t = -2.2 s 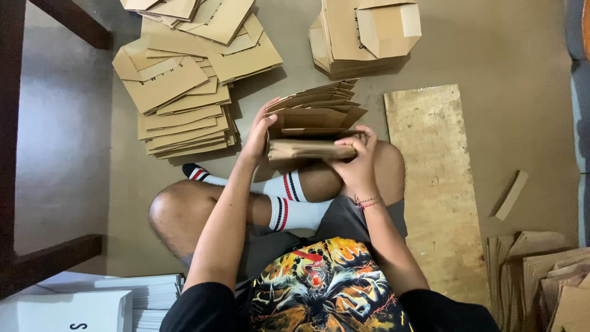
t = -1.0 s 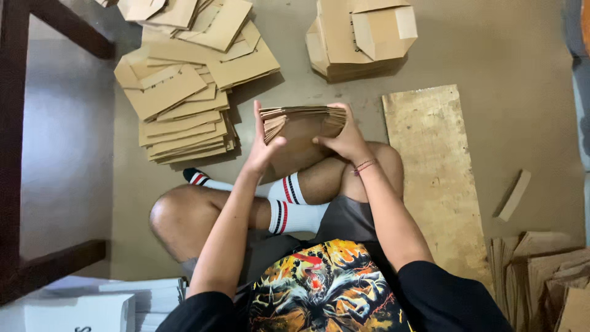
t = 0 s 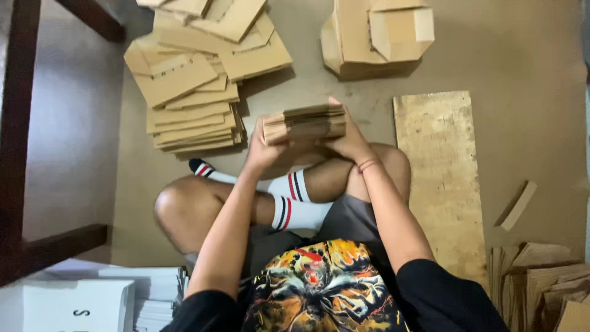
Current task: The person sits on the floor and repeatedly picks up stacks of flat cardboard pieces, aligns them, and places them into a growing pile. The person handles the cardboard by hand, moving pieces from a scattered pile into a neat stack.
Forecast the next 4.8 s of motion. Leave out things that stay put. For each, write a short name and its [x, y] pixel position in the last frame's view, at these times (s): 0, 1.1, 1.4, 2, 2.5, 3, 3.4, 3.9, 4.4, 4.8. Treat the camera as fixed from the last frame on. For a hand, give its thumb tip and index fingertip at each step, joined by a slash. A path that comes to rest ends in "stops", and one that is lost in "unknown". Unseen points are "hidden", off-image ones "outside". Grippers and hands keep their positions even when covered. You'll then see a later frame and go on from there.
bundle of flat brown paper bags: [304, 126] [316, 113] [327, 109] [328, 114] [332, 122] [337, 127] [352, 121] [357, 123] [422, 101] [376, 111]
thin bundle of flat brown paper bags: hidden hidden hidden hidden [331, 93] [335, 96] [333, 93] [327, 96] [296, 123] [294, 119]
left hand: [289, 148]/[275, 123] [310, 141]/[306, 87] [304, 133]/[302, 82] [304, 135]/[300, 84] [308, 140]/[300, 84] [324, 141]/[302, 83] [320, 119]/[300, 84] [297, 118]/[292, 99] [274, 127]/[266, 124] [345, 147]/[311, 81]
right hand: [314, 148]/[330, 104] [347, 123]/[337, 93] [352, 132]/[358, 97] [352, 133]/[357, 106] [349, 140]/[363, 107] [356, 143]/[365, 122] [384, 131]/[391, 108] [374, 133]/[382, 114] [441, 124]/[442, 119] [395, 124]/[400, 112]

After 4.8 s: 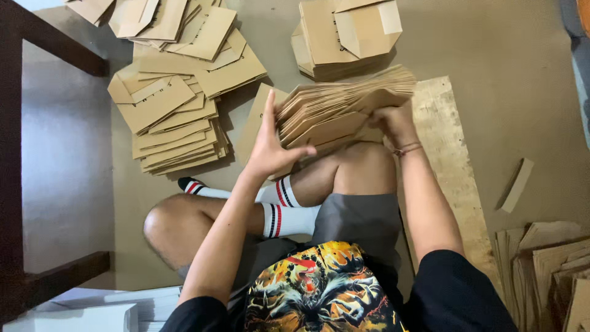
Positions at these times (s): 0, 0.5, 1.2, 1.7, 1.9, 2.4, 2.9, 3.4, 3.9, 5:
bundle of flat brown paper bags: [341, 113] [291, 121] [340, 31] stops
bundle of flat brown paper bags: [155, 103] [155, 103] [155, 103] [155, 103] [155, 103] [155, 103] [154, 105] [148, 116] [52, 194] [268, 121]
left hand: [313, 151]/[272, 93] [258, 142]/[249, 133] [233, 126]/[258, 121] [249, 133]/[262, 129] [265, 140]/[255, 129] [145, 124]/[131, 135] [117, 132]/[135, 140] [131, 143]/[128, 152] [44, 251]/[15, 254] [288, 162]/[279, 152]
right hand: [369, 121]/[373, 109] [394, 111]/[341, 101] [343, 57]/[358, 55] [330, 69]/[348, 59] [329, 91]/[339, 93] [211, 115]/[224, 114] [199, 111]/[213, 115] [197, 131]/[208, 130] [250, 177]/[248, 171] [337, 115]/[325, 113]

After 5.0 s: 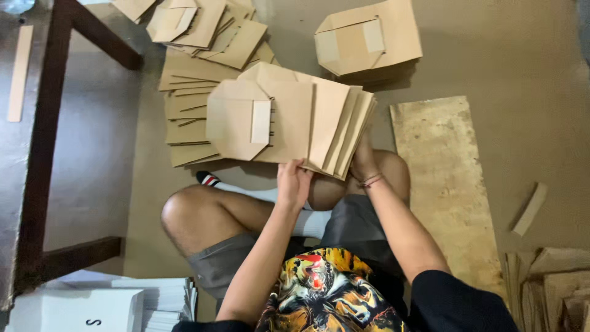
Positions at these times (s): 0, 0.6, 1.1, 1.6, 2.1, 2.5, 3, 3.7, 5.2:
thin bundle of flat brown paper bags: hidden hidden hidden hidden hidden hidden hidden [322, 116] [305, 121]
bundle of flat brown paper bags: [288, 120] [298, 129] [303, 129] [311, 115] [315, 129] [317, 130] [319, 130] [312, 145] [388, 35]
left hand: [303, 161]/[294, 151] [307, 160]/[273, 172] [303, 151]/[287, 136] [275, 142]/[265, 115] [291, 156]/[277, 118] [296, 160]/[280, 121] [297, 158]/[282, 122] [294, 157]/[283, 122] [271, 137]/[267, 132]
right hand: [357, 115]/[344, 114] [336, 132]/[339, 125] [327, 133]/[334, 116] [341, 133]/[339, 101] [333, 160]/[341, 111] [332, 163]/[358, 109] [337, 166]/[366, 119] [323, 162]/[322, 139] [378, 47]/[391, 69]

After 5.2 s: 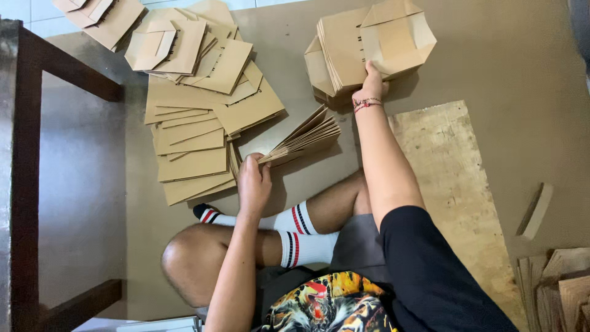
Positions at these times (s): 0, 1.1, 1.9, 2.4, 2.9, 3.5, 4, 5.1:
thin bundle of flat brown paper bags: [300, 140] [285, 142] [303, 135] [306, 135] [296, 129] hidden hidden hidden
bundle of flat brown paper bags: [378, 44] [372, 55] stops
thick bundle of flat brown paper bags: [194, 168] [194, 168] [206, 161] [128, 212] [235, 170] [284, 138] [290, 146] [304, 168]
left hand: [266, 164]/[261, 159] [190, 154]/[160, 147] [181, 158]/[187, 164] [109, 251]/[96, 254] [222, 201]/[196, 187] [272, 176]/[245, 132] [290, 177]/[244, 130] [278, 194]/[265, 152]
right hand: [369, 59]/[384, 78] [312, 150]/[309, 139] [323, 143]/[327, 136] [328, 144]/[326, 139] [323, 153]/[320, 126] [307, 165]/[312, 120] [307, 173]/[325, 109] [322, 181]/[320, 137]

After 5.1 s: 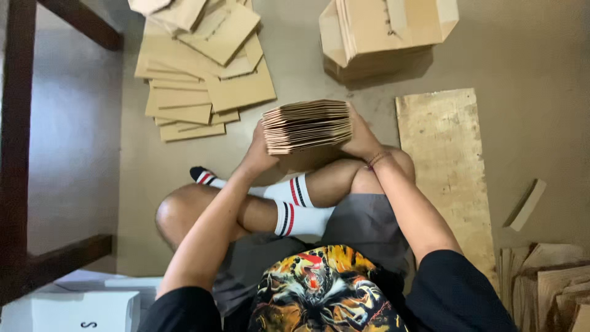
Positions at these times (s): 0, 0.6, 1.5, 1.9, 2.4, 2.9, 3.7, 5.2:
thick bundle of flat brown paper bags: [307, 129] [307, 113] [301, 111] [300, 117] [299, 120] [297, 131] [306, 127] [311, 132]
left hand: [278, 154]/[268, 109] [285, 148]/[267, 92] [273, 139]/[265, 99] [274, 142]/[265, 101] stops
right hand: [324, 145]/[328, 98] [298, 129]/[281, 104] [317, 149]/[321, 111] [316, 147]/[318, 112] [318, 147]/[320, 122] [317, 149]/[321, 120] [339, 151]/[334, 109] [340, 151]/[337, 121]

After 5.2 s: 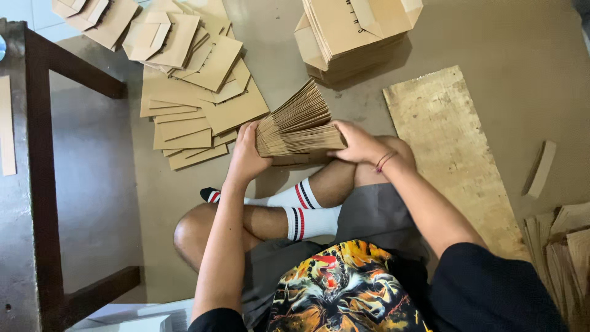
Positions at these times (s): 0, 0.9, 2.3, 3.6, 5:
thin bundle of flat brown paper bags: [297, 109] [293, 111] [299, 120] [293, 92] [355, 14]
thick bundle of flat brown paper bags: [302, 141] [336, 130] [343, 151] [343, 151] [331, 133]
left hand: [269, 160]/[259, 123] [265, 148]/[260, 124] [278, 150]/[269, 136] [200, 134]/[222, 129] [327, 149]/[319, 132]
right hand: [333, 154]/[326, 127] [356, 127]/[354, 107] [381, 104]/[364, 100] [322, 100]/[338, 77] [379, 52]/[384, 54]

